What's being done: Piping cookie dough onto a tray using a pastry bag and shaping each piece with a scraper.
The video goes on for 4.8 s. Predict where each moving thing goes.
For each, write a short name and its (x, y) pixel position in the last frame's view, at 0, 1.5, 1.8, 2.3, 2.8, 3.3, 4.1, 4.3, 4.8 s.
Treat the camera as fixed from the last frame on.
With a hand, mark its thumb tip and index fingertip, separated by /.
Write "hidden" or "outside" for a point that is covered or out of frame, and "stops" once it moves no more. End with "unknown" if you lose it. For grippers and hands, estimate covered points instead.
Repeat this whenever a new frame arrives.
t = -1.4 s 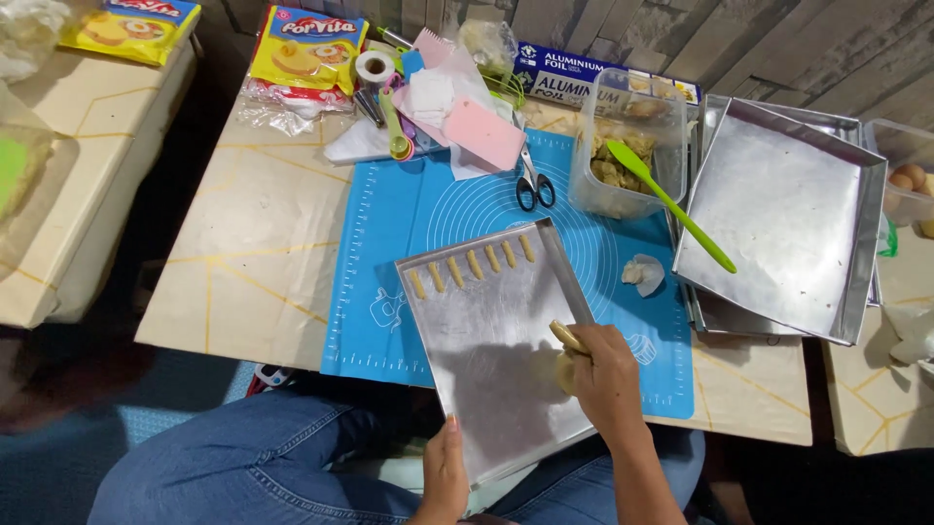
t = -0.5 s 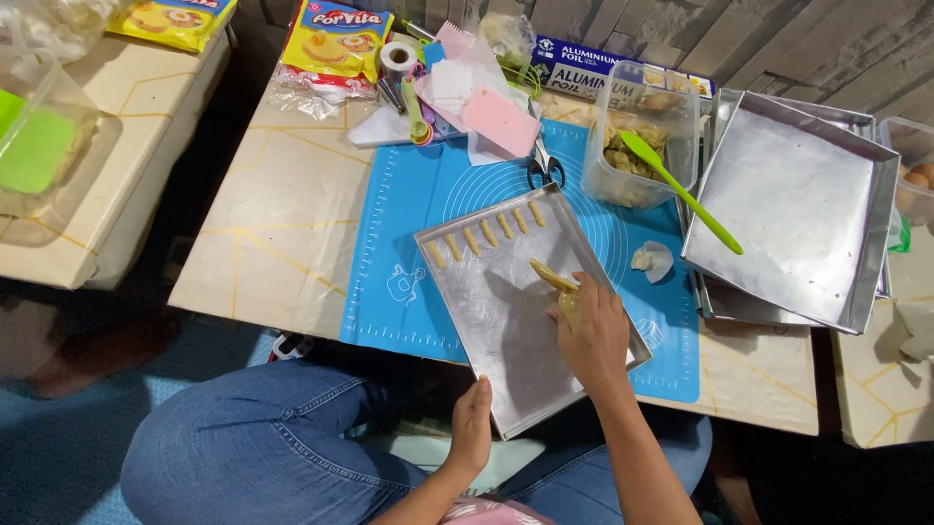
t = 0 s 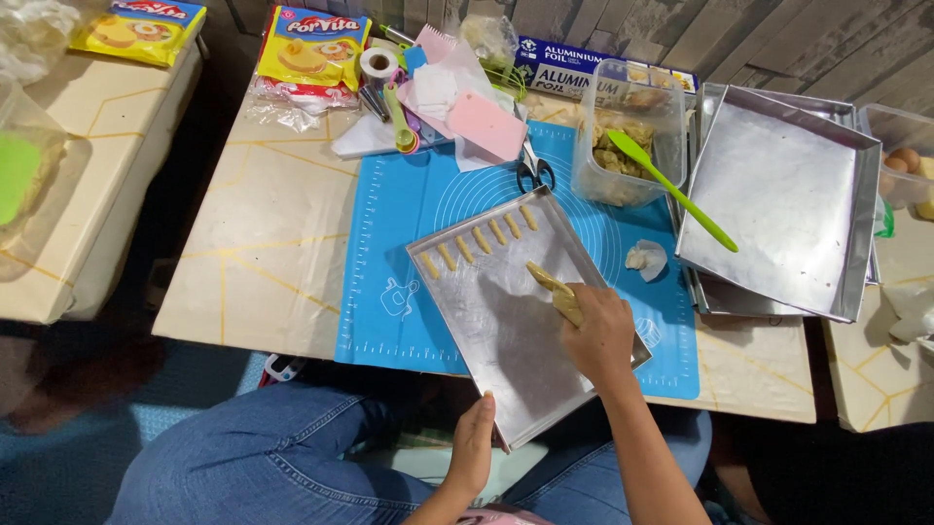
pastry bag filled with dough: (571, 306) (552, 320) (511, 322) (496, 323) (497, 325) (492, 324) stops
left hand: (490, 397)/(503, 424) (514, 409)/(535, 421) (516, 411)/(537, 426) (495, 401)/(516, 423) (464, 393)/(477, 419) (484, 402)/(467, 364) (490, 397)/(470, 357) stops
right hand: (562, 309)/(563, 291) (529, 320)/(541, 314) (492, 323)/(500, 315) (475, 326)/(491, 316) (475, 326)/(493, 317) (469, 328)/(490, 322) (459, 325)/(483, 321) (460, 325)/(485, 324) (463, 325)/(487, 328)

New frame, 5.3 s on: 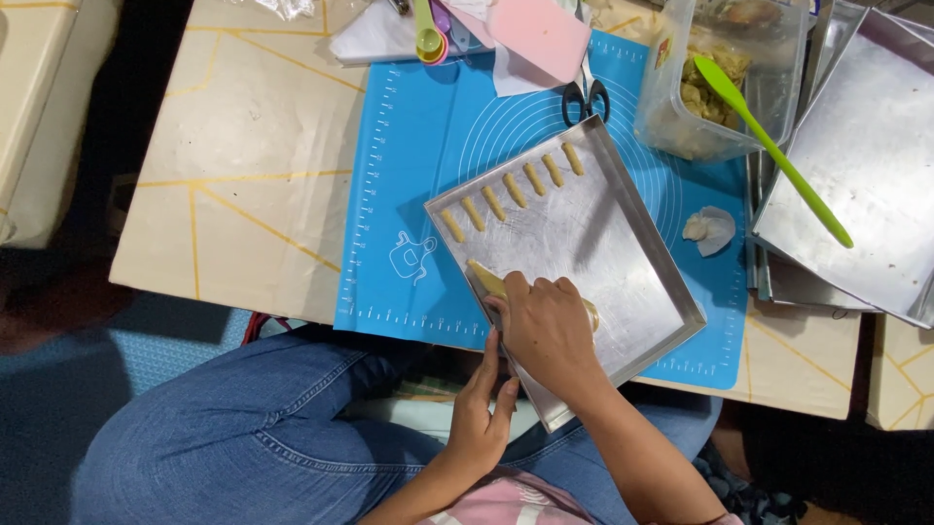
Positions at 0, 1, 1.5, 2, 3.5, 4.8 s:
pastry bag filled with dough: (515, 298) (519, 303) (522, 307) (524, 310) (527, 316) (536, 292)
right hand: (489, 295)/(516, 302) (497, 296)/(522, 314) (498, 302)/(525, 319) (499, 307)/(527, 323) (503, 312)/(530, 328) (541, 289)/(538, 297)

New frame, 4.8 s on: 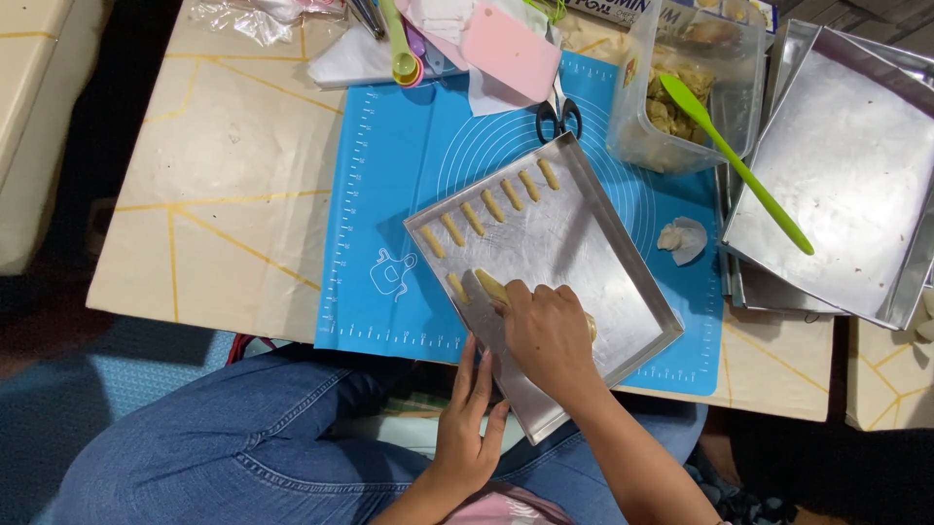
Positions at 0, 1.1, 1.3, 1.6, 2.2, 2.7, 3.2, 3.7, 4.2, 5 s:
pastry bag filled with dough: (517, 305) (513, 302) (513, 302) (514, 301) (515, 306) (517, 309) (520, 313) (522, 317) stops
right hand: (521, 302)/(518, 311) (513, 299)/(517, 310) (516, 299)/(517, 310) (514, 299)/(518, 312) (523, 305)/(523, 320) (523, 306)/(525, 324) (526, 310)/(527, 325) (526, 312)/(529, 329) (524, 313)/(531, 333) (531, 319)/(533, 337)

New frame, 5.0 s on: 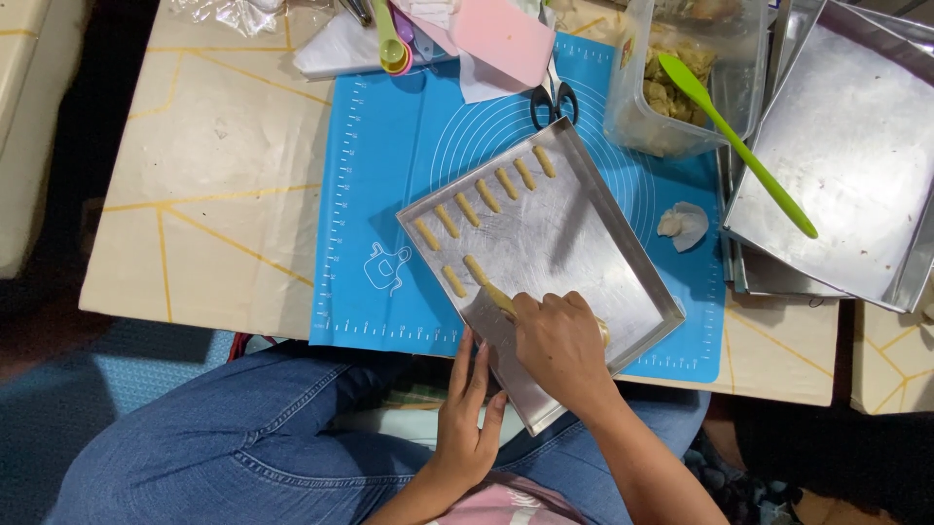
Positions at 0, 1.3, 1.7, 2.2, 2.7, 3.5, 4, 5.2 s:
pastry bag filled with dough: (524, 314) (591, 330) (569, 315) (529, 280) stops
right hand: (529, 310)/(532, 329) (575, 328)/(555, 313) (553, 302)/(555, 315) (512, 276)/(527, 278) (506, 273)/(523, 280) (506, 272)/(525, 281) (508, 273)/(526, 286) (514, 279)/(529, 291)

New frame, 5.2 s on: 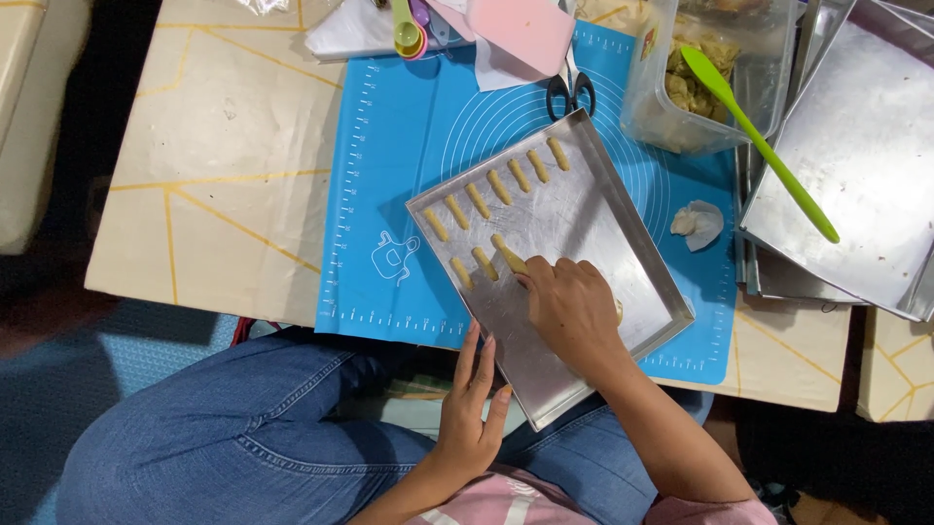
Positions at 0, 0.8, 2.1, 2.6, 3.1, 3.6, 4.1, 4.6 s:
pastry bag filled with dough: (536, 279) (539, 283) (544, 290) (545, 291) (546, 293) (594, 311) (609, 309) (612, 334)
left hand: (506, 388)/(491, 338) (506, 387)/(492, 338) (505, 387)/(491, 337) (505, 387)/(491, 337) (506, 387)/(491, 337) (507, 390)/(492, 342) (510, 394)/(494, 340) (515, 406)/(495, 354)
right hand: (524, 272)/(538, 285) (530, 276)/(538, 287) (539, 284)/(542, 296) (545, 288)/(547, 299) (545, 288)/(548, 302) (577, 310)/(574, 301) (579, 317)/(604, 289) (661, 343)/(652, 306)

